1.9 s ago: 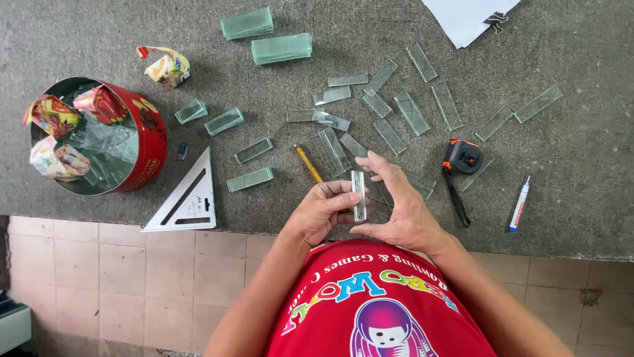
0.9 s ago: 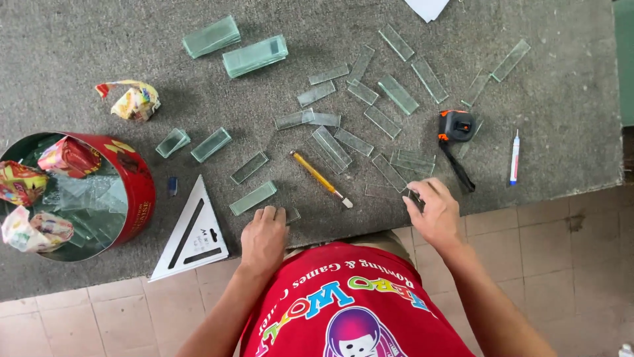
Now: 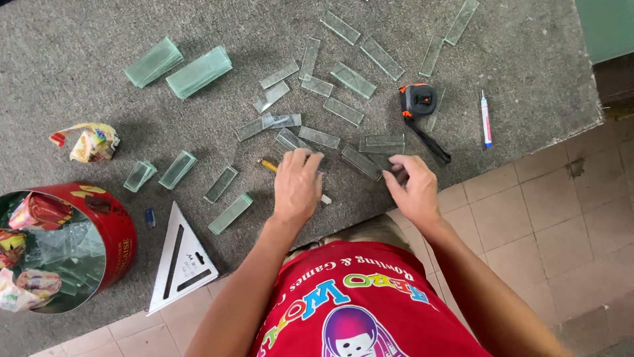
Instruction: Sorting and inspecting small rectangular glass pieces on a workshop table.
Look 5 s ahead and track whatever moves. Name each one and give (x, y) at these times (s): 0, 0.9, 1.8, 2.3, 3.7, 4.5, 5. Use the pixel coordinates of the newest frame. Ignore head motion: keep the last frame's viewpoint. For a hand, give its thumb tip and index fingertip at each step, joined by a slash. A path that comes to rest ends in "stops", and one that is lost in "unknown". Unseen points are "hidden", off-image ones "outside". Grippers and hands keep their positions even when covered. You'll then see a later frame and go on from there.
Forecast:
clear glass strip: (396, 176) (390, 161) (356, 172) (358, 173) (310, 201) (216, 222) (220, 218)
clear glass strip: (362, 162) (363, 174) (354, 173) (356, 173) (308, 202) (214, 225) hidden
left hand: (316, 174)/(320, 158) (345, 182)/(343, 169) (316, 154)/(308, 145) (319, 166)/(315, 155) (294, 207)/(293, 202) (211, 236)/(199, 231) (222, 235)/(196, 218)
right hand: (387, 173)/(392, 162) (400, 172)/(404, 157) (374, 184)/(372, 172) (378, 183)/(377, 163) (330, 204)/(325, 191) (235, 215)/(227, 203) (244, 209)/(234, 192)

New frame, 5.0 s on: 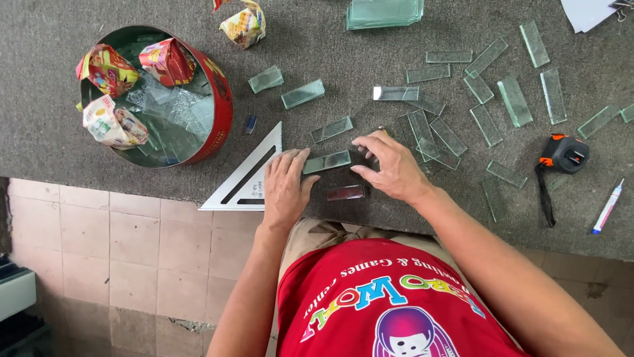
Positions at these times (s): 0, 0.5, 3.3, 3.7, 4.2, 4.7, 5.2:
clear glass strip: (327, 162) (331, 162) (486, 172) stops
clear glass strip: hidden hidden hidden (473, 153) (493, 160) (498, 167) (508, 178)
clear glass strip: hidden hidden hidden (492, 148) (522, 162) (521, 170) (515, 180)
left hand: (319, 179)/(308, 150) (316, 174)/(312, 153) (397, 112)/(400, 99) (481, 148)/(478, 142) (499, 161)/(489, 157) (510, 168)/(494, 162) (515, 180)/(499, 170)
right hand: (356, 167)/(356, 146) (346, 170)/(340, 149) (520, 155)/(506, 135) (500, 168)/(492, 163) (527, 171)/(524, 162) (509, 197)/(529, 149) (501, 205)/(523, 155)

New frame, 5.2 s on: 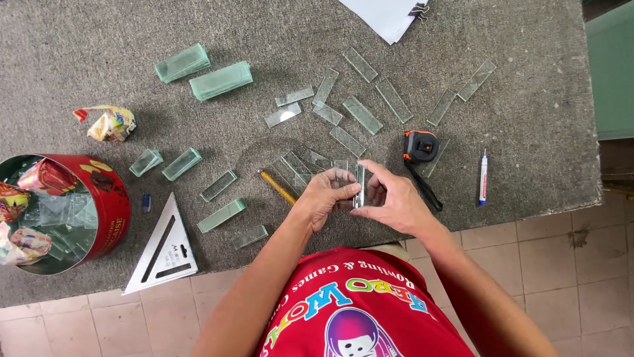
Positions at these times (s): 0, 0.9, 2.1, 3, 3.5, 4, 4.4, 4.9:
clear glass strip: (359, 186) (355, 193) (179, 163) (167, 165) (181, 162) stops
clear glass strip: (363, 186) (376, 184) hidden hidden hidden hidden hidden hidden
left hand: (363, 186)/(354, 180) (351, 201)/(351, 200) (178, 177)/(171, 162) (160, 197)/(140, 175) (171, 178)/(161, 161) (172, 188)/(153, 167) (253, 195)/(248, 183) (279, 127)/(273, 113)
right hand: (352, 214)/(360, 163) (370, 211)/(379, 162) (314, 237)/(318, 187) (253, 193)/(251, 165) (199, 163)/(197, 145) (247, 142)/(234, 126) (304, 97)/(302, 78) (366, 132)/(366, 125)

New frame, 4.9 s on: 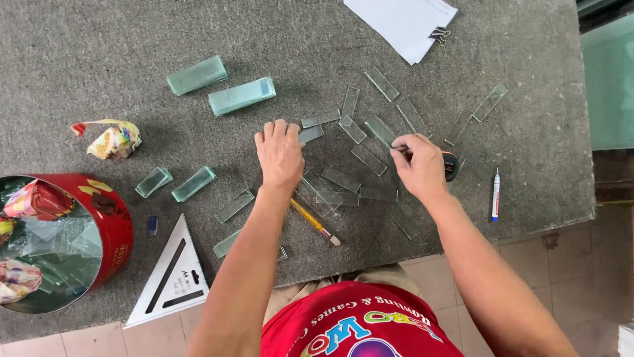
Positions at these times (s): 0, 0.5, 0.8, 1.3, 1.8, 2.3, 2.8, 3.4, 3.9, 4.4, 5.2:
clear glass strip: (309, 134) (299, 157) (308, 169) (306, 171) (302, 173) (299, 176) (331, 193) (370, 214) (370, 221) (376, 225) (304, 210)
short glass piece: (352, 129) (348, 125) (343, 132) (169, 184) (149, 183) stops
clear glass strip: (350, 103) (350, 103) (350, 103) (350, 103) (350, 103) (347, 106) (361, 150) (373, 216) (371, 218) (376, 224) (306, 207)
left hand: (300, 145)/(294, 131) (297, 166)/(293, 163) (307, 177)/(303, 171) (246, 272)/(240, 264) (178, 319)/(174, 312) (241, 220)/(234, 208) (324, 172)/(308, 169) (364, 213)/(360, 212) (366, 219)/(362, 218) (381, 224)/(369, 219) (313, 215)/(299, 203)
right hand: (393, 153)/(393, 146) (350, 135)/(359, 127) (340, 143)/(345, 137) (167, 200)/(156, 187) (139, 201)/(113, 178) (343, 108)/(359, 108) (361, 151)/(367, 150) (376, 223)/(375, 211) (369, 216)/(367, 211) (382, 253)/(383, 186) (355, 265)/(360, 195)

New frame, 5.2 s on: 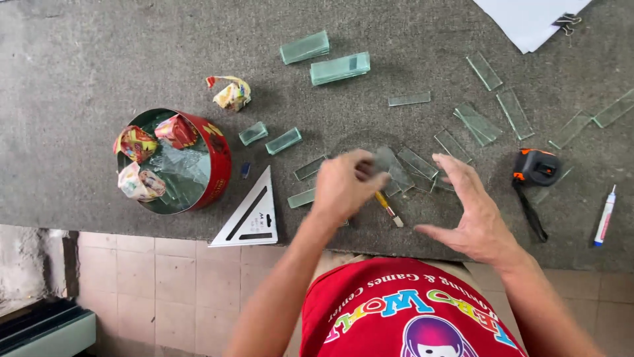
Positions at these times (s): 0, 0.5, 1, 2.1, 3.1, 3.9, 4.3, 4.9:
clear glass strip: (378, 164) (285, 137) (286, 138) (280, 140) stops
clear glass strip: (380, 164) (286, 136) (287, 137) (280, 139) stops
pair of clear glass strips: hidden hidden hidden (420, 188) (411, 182) (422, 201) (425, 202) (364, 207)
left hand: (385, 176)/(373, 164) (283, 149)/(280, 135) (285, 149)/(281, 132) (400, 189)/(401, 175) (411, 185)/(414, 169) (422, 193)/(432, 190) (431, 192)/(430, 192) (373, 209)/(366, 195)
right hand: (417, 229)/(438, 158) (422, 246)/(437, 190) (465, 228)/(482, 195) (441, 201)/(447, 190) (419, 199)/(420, 183) (420, 238)/(424, 162) (420, 241)/(432, 162) (395, 253)/(401, 184)

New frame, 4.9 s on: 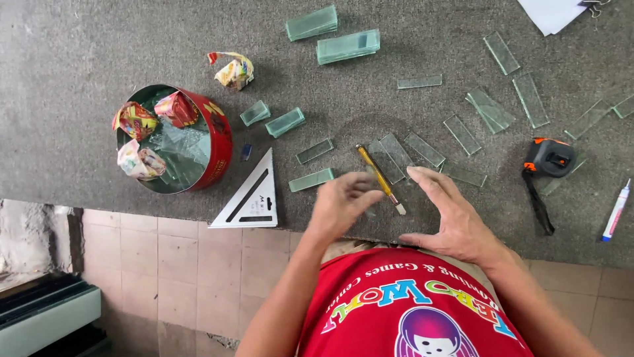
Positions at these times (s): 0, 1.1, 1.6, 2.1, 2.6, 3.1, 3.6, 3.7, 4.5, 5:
pair of clear glass strips: (369, 193) (315, 178) (310, 179) (308, 179) stops
clear glass strip: (383, 162) (383, 162) (383, 162) (383, 162) (383, 162) (383, 162) (383, 162) (383, 162) (374, 156) (367, 151)
left hand: (379, 196)/(373, 182) (317, 191)/(313, 164) (301, 197)/(291, 169) (299, 191)/(298, 176) (298, 191)/(295, 174) (307, 191)/(297, 169) (384, 189)/(384, 177) (377, 175)/(376, 160) (378, 160)/(372, 139) (371, 152)/(369, 138)
right hand: (400, 241)/(410, 171) (414, 227)/(424, 179) (371, 195)/(366, 171) (332, 180)/(323, 165) (331, 183)/(323, 163) (353, 180)/(350, 161) (419, 162)/(428, 149) (405, 173)/(415, 154) (383, 176)/(396, 163) (387, 166)/(391, 159)

